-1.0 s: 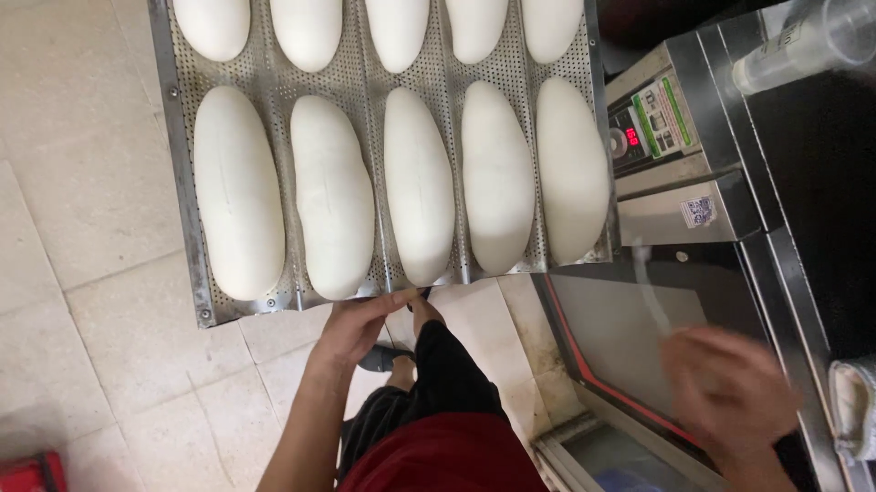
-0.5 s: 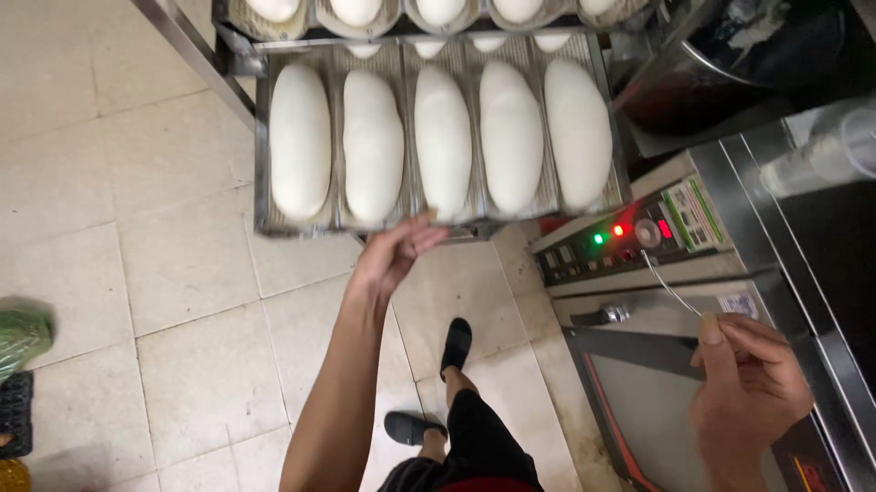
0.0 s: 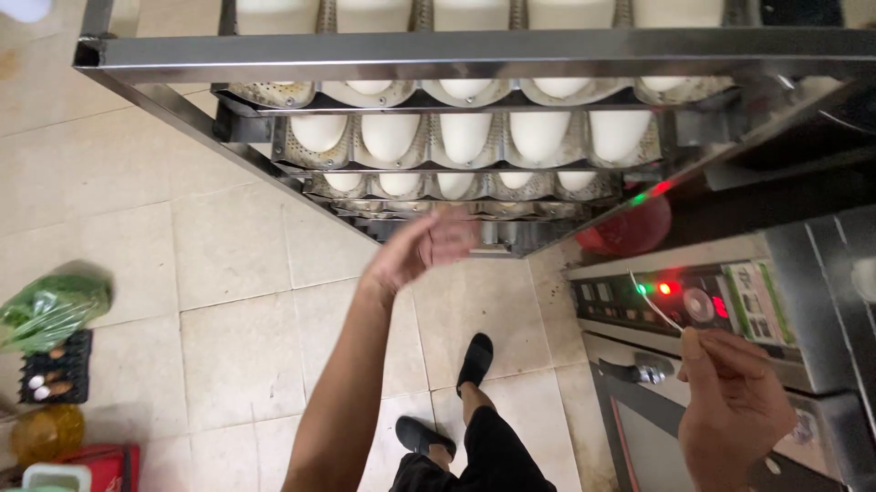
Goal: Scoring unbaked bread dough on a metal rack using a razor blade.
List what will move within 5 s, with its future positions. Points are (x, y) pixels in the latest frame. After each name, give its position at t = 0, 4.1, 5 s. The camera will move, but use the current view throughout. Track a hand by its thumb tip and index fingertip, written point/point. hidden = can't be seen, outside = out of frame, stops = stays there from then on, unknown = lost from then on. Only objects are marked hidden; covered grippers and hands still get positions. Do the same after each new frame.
thin razor scoring tool: (657, 310) (570, 272) (394, 299)
right hand: (691, 344)/(697, 343) (579, 325)/(579, 325) (415, 335)/(415, 338)

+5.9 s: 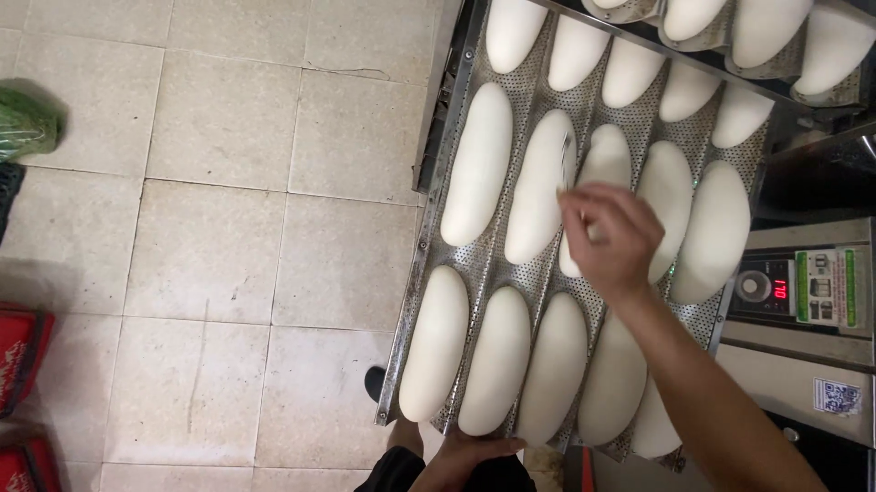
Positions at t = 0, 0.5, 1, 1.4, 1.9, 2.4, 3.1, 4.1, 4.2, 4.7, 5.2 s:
thin razor scoring tool: (563, 167) (577, 260) (578, 283) (680, 199) (733, 257) (688, 371) (489, 187) (556, 368) (602, 292) (579, 385) (671, 274)
perforated metal tray of dough loaves: hidden (588, 226) (574, 226) (563, 233) (551, 233) (547, 222) (608, 197) (610, 195) (604, 194) (594, 193) (587, 198)
right hand: (559, 203)/(566, 207) (582, 299)/(585, 302) (580, 326)/(583, 323) (670, 234)/(679, 239) (724, 292)/(729, 298) (685, 397)/(697, 403) (483, 221)/(493, 225) (558, 388)/(566, 390) (602, 333)/(610, 337) (597, 421)/(600, 424) (663, 319)/(665, 326)

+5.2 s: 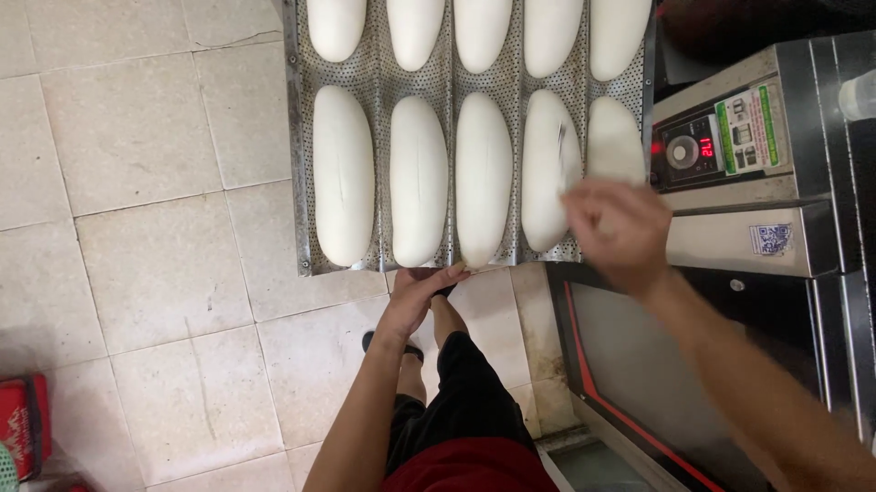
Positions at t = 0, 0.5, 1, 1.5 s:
thin razor scoring tool: (561, 161) (648, 150) (656, 304) (624, 205)
perforated metal tray of dough loaves: (476, 109) (475, 113) (481, 112) (477, 37)
left hand: (455, 269)/(455, 248) (452, 272)/(441, 241) (455, 269)/(452, 248) (448, 101)/(447, 99)
right hand: (565, 209)/(569, 215) (655, 185)/(660, 185) (667, 364)/(667, 357) (637, 249)/(649, 240)

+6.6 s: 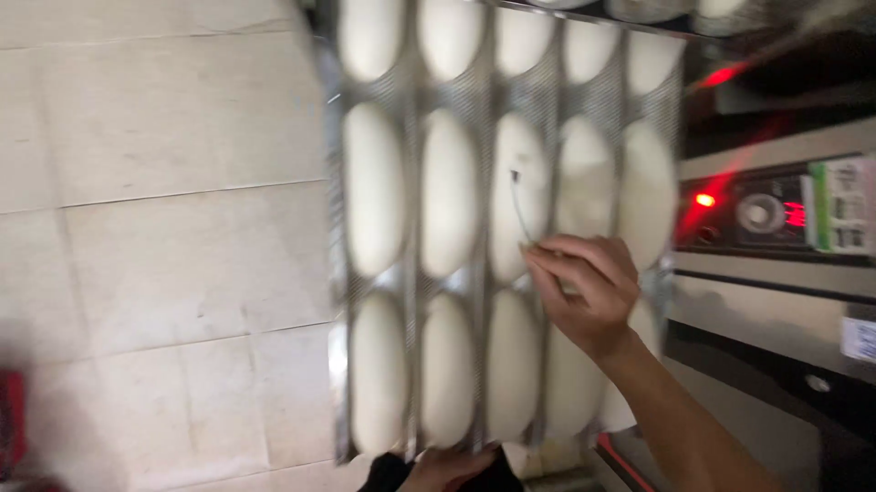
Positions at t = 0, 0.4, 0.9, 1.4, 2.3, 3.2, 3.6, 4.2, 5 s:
thin razor scoring tool: (519, 210) (366, 114) (432, 171) (459, 295) (585, 169) (647, 171) (598, 281) (348, 178) (434, 219)
perforated metal tray of dough loaves: (509, 232) (530, 198) (522, 201) (519, 202) (495, 207) (475, 211) (478, 187) (515, 151) (514, 158)
left hand: (489, 482)/(498, 456) (494, 428)/(499, 405) (483, 430)/(490, 403) (480, 429)/(486, 397) (452, 430)/(449, 401) (428, 433)/(421, 408) (445, 395)/(453, 381) (473, 318)/(478, 313) (464, 336)/(469, 305)
right hand: (529, 253)/(534, 254) (375, 150)/(383, 151) (442, 214)/(452, 217) (475, 322)/(471, 320) (591, 210)/(597, 214) (645, 208)/(654, 214) (609, 328)/(616, 334) (359, 212)/(366, 215) (440, 259)/(446, 262)

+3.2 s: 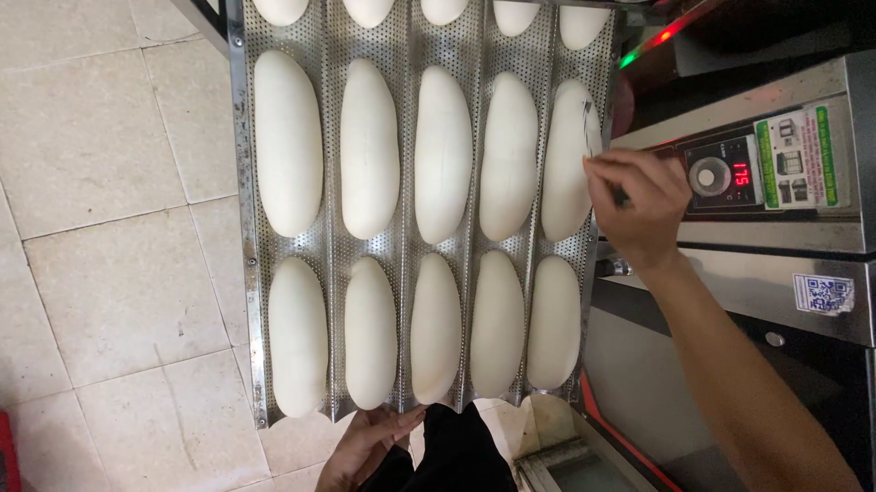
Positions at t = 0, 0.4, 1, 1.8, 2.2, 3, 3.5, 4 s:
thin razor scoring tool: (586, 131) (543, 247) (275, 167) (371, 200) (448, 198) (516, 168) (579, 226) (582, 340)
perforated metal tray of dough loaves: (435, 191) (432, 166) (461, 125) (459, 133) (457, 134) (438, 133) (434, 134) (435, 151)
left hand: (403, 413)/(400, 390) (417, 375)/(426, 361) (439, 297)/(445, 292) (430, 316)/(435, 284) (421, 315)/(424, 287) (419, 303)/(420, 292) (407, 298)/(412, 289) (408, 296)/(414, 295)
right hand: (589, 170)/(597, 175) (558, 292)/(562, 297) (293, 200)/(299, 202) (384, 240)/(389, 242) (463, 234)/(468, 242) (526, 195)/(534, 200) (590, 265)/(598, 266) (601, 393)/(598, 385)

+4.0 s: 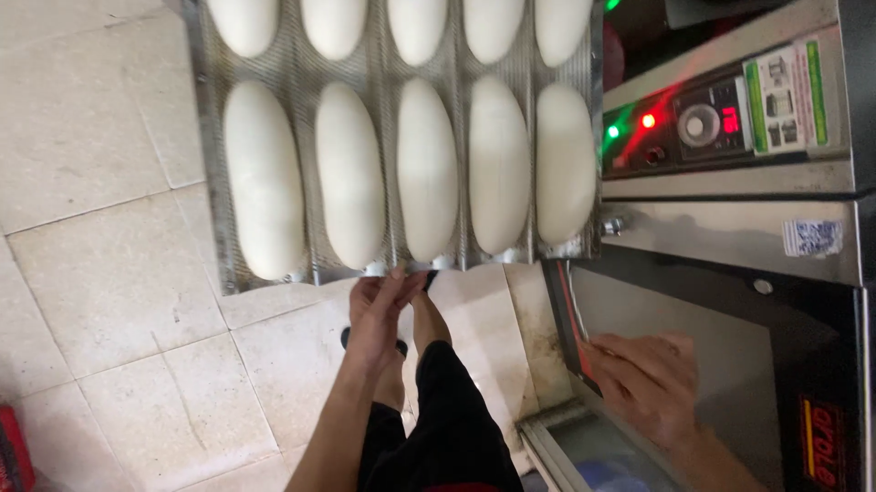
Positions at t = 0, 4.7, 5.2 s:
thin razor scoring tool: (574, 302) (489, 68) (493, 168)
perforated metal tray of dough loaves: (415, 116) outside outside
right hand: (594, 354)/(591, 346) (506, 126)/(508, 120) (508, 185)/(506, 183)

